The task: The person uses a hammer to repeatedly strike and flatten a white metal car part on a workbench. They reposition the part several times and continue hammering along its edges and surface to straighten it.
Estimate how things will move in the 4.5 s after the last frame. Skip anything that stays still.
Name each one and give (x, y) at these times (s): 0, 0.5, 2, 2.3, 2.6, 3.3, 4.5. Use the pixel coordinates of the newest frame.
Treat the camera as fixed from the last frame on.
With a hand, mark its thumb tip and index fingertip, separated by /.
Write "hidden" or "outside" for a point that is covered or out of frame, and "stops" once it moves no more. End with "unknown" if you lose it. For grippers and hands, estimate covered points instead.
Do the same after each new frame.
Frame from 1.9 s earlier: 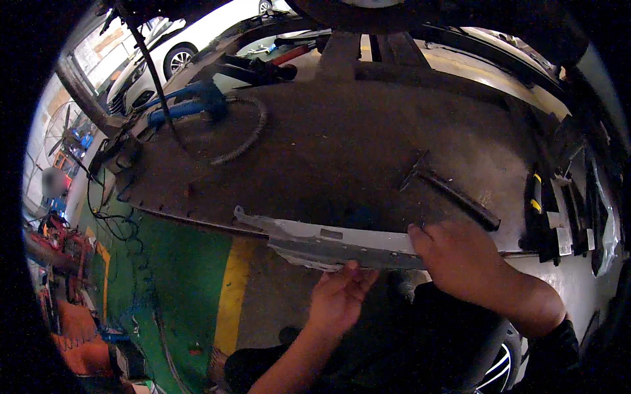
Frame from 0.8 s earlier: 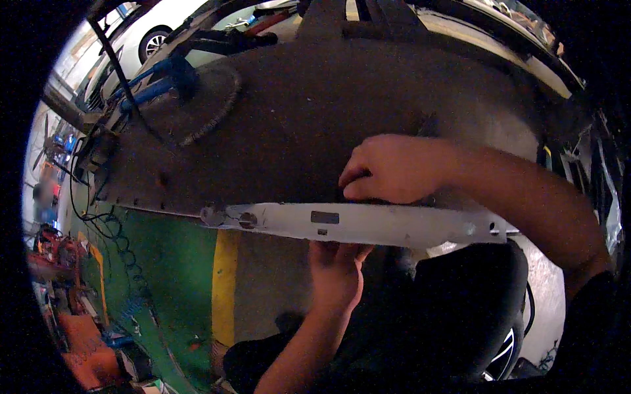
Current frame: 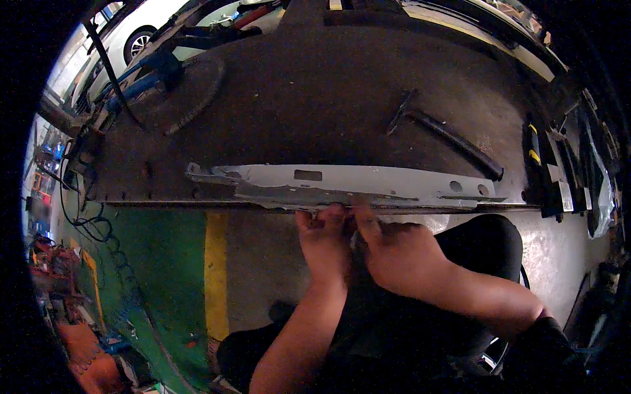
dark hammer: (444, 135) (444, 135) (441, 127) (553, 211) (391, 251) (373, 230) (401, 270)
left hand: (335, 205)/(320, 200) (309, 209)/(312, 200) (300, 188)/(299, 184) (304, 185)/(302, 181) (303, 186)/(301, 181) (303, 187)/(298, 181) (305, 186)/(304, 183)
right hand: (371, 248)/(365, 200) (356, 239)/(337, 194) (461, 143)/(463, 125) (529, 215)/(514, 206) (390, 293)/(388, 280) (367, 264)/(367, 256) (380, 286)/(381, 271)

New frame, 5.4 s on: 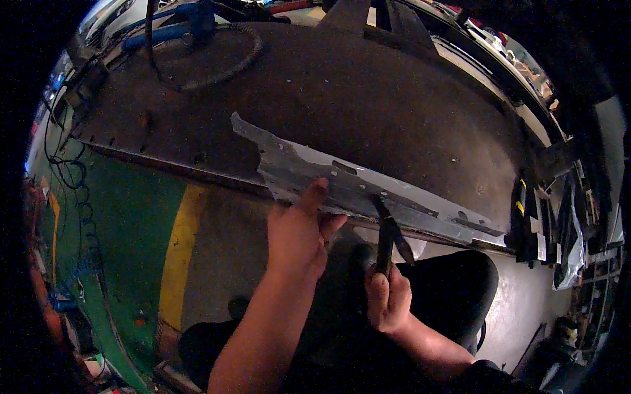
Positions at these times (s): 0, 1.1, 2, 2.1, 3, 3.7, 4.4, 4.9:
white and grey metal car part: (355, 190) (353, 191) (339, 184) (339, 189) (344, 184) (337, 187) (297, 224) (319, 176)
dark hammer: (385, 246) (391, 251) (395, 294) (375, 269) (389, 268) (450, 306) (472, 169) (475, 181)
left hand: (323, 183)/(318, 179) (319, 184)/(316, 180) (335, 201)/(318, 185) (336, 197)/(320, 183) (339, 198)/(321, 191) (328, 195)/(321, 190) (290, 245)/(289, 239) (334, 252)/(319, 231)
right hand: (377, 278)/(371, 274) (386, 279)/(377, 282) (369, 305)/(369, 290) (365, 294)/(366, 286) (373, 287)/(375, 273) (426, 322)/(434, 303) (477, 187)/(485, 180) (435, 331)/(379, 236)

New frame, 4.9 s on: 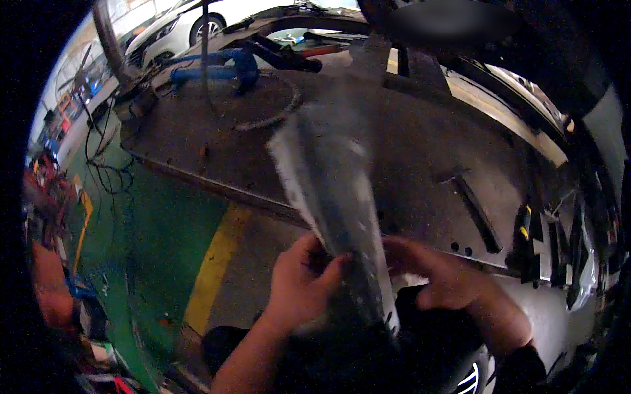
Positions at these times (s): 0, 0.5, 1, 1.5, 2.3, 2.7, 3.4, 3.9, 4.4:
white and grey metal car part: (337, 202) (376, 207) (373, 191) (358, 197) (338, 212) (369, 193) (407, 182) (395, 192) (372, 189)
left hand: (345, 255)/(336, 241) (358, 253)/(342, 236) (363, 267)/(347, 227) (363, 270)/(350, 239) (303, 231)/(303, 220) (408, 276)/(363, 191) (405, 351)/(394, 306) (400, 294)/(359, 234) (373, 274)/(355, 254)
right hand: (410, 308)/(378, 246) (369, 311)/(368, 257) (379, 275)/(373, 250) (381, 267)/(387, 232) (372, 296)/(368, 277) (382, 294)/(384, 264) (438, 237)/(418, 239) (434, 237)/(398, 239) (404, 253)/(388, 255)

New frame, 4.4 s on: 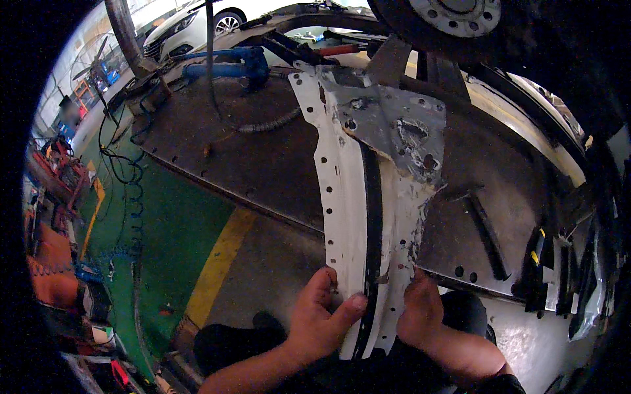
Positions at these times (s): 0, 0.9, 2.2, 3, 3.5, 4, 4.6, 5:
white and grey metal car part: (375, 207) (347, 239) (426, 205) (374, 230) (329, 243) (299, 232) (344, 246) (345, 238)
small dark metal block: hidden hidden hidden hidden hidden (371, 224) (421, 187) (421, 187)
left hand: (364, 299)/(350, 274) (373, 306)/(319, 220) (397, 382)/(398, 330) (388, 341)/(357, 264) (322, 277)/(335, 262) (342, 281)/(328, 252) (347, 269)/(347, 246) (338, 248)/(337, 248)
right hand: (403, 277)/(387, 275) (386, 283)/(379, 295) (435, 276)/(452, 249) (421, 280)/(390, 278) (393, 268)/(378, 271) (376, 251)/(374, 221) (451, 206)/(461, 187) (493, 245)/(501, 235)

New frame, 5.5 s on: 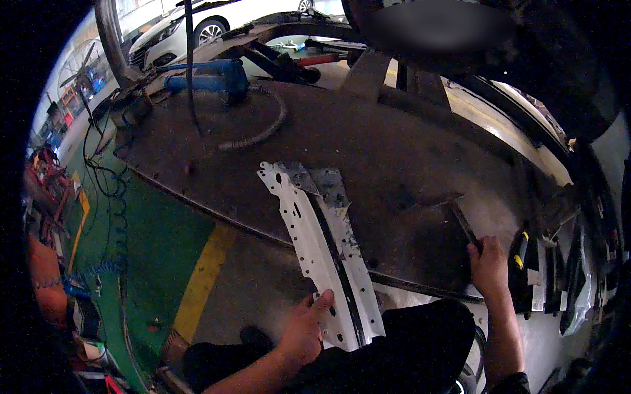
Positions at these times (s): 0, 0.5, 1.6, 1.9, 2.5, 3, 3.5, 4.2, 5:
white and grey metal car part: (323, 251) (326, 228) (322, 225) (325, 223) (344, 237) (349, 236) (373, 228) (363, 232) (327, 224)
dark hammer: (465, 227) (399, 255) (360, 254) (359, 251) (410, 238) (421, 248) (433, 241) (416, 242) (385, 250)
left hand: (324, 292)/(333, 291) (319, 261)/(331, 269) (318, 256)/(329, 266) (321, 254)/(331, 263) (322, 299)/(333, 299) (340, 271)/(328, 260) (366, 328)/(339, 267) (354, 312)/(347, 293) (327, 263)/(344, 262)
right hand: (474, 247)/(481, 244) (411, 305)/(418, 263) (380, 298)/(383, 252) (383, 288)/(387, 245) (381, 276)/(387, 270) (375, 298)/(393, 282) (390, 283)/(409, 269) (397, 259)/(401, 248) (397, 293)/(400, 253)

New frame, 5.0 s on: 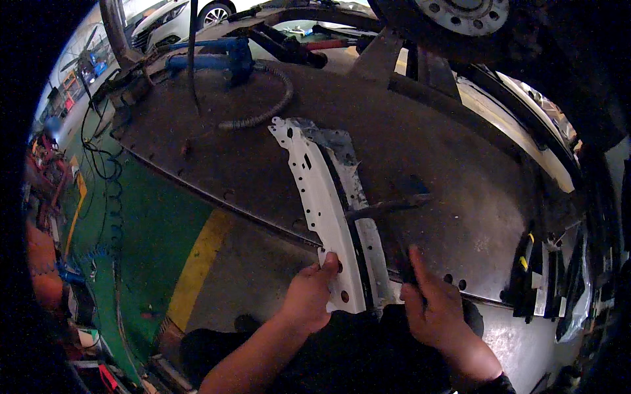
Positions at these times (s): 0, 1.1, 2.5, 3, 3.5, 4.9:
white and grey metal car part: (333, 212) (332, 208) (332, 209) (330, 207) (332, 206) (378, 216)
dark hammer: (399, 244) (388, 247) (386, 246) (395, 239) (434, 218) (459, 237)
left hand: (332, 254)/(349, 254) (325, 251)/(340, 255) (327, 249)/(340, 248) (325, 246)/(340, 252) (325, 244)/(335, 250) (361, 332)/(335, 257)
right hand: (406, 291)/(412, 248) (402, 290)/(407, 246) (398, 284)/(408, 242) (405, 280)/(409, 239) (429, 265)/(441, 227) (418, 254)/(381, 251)

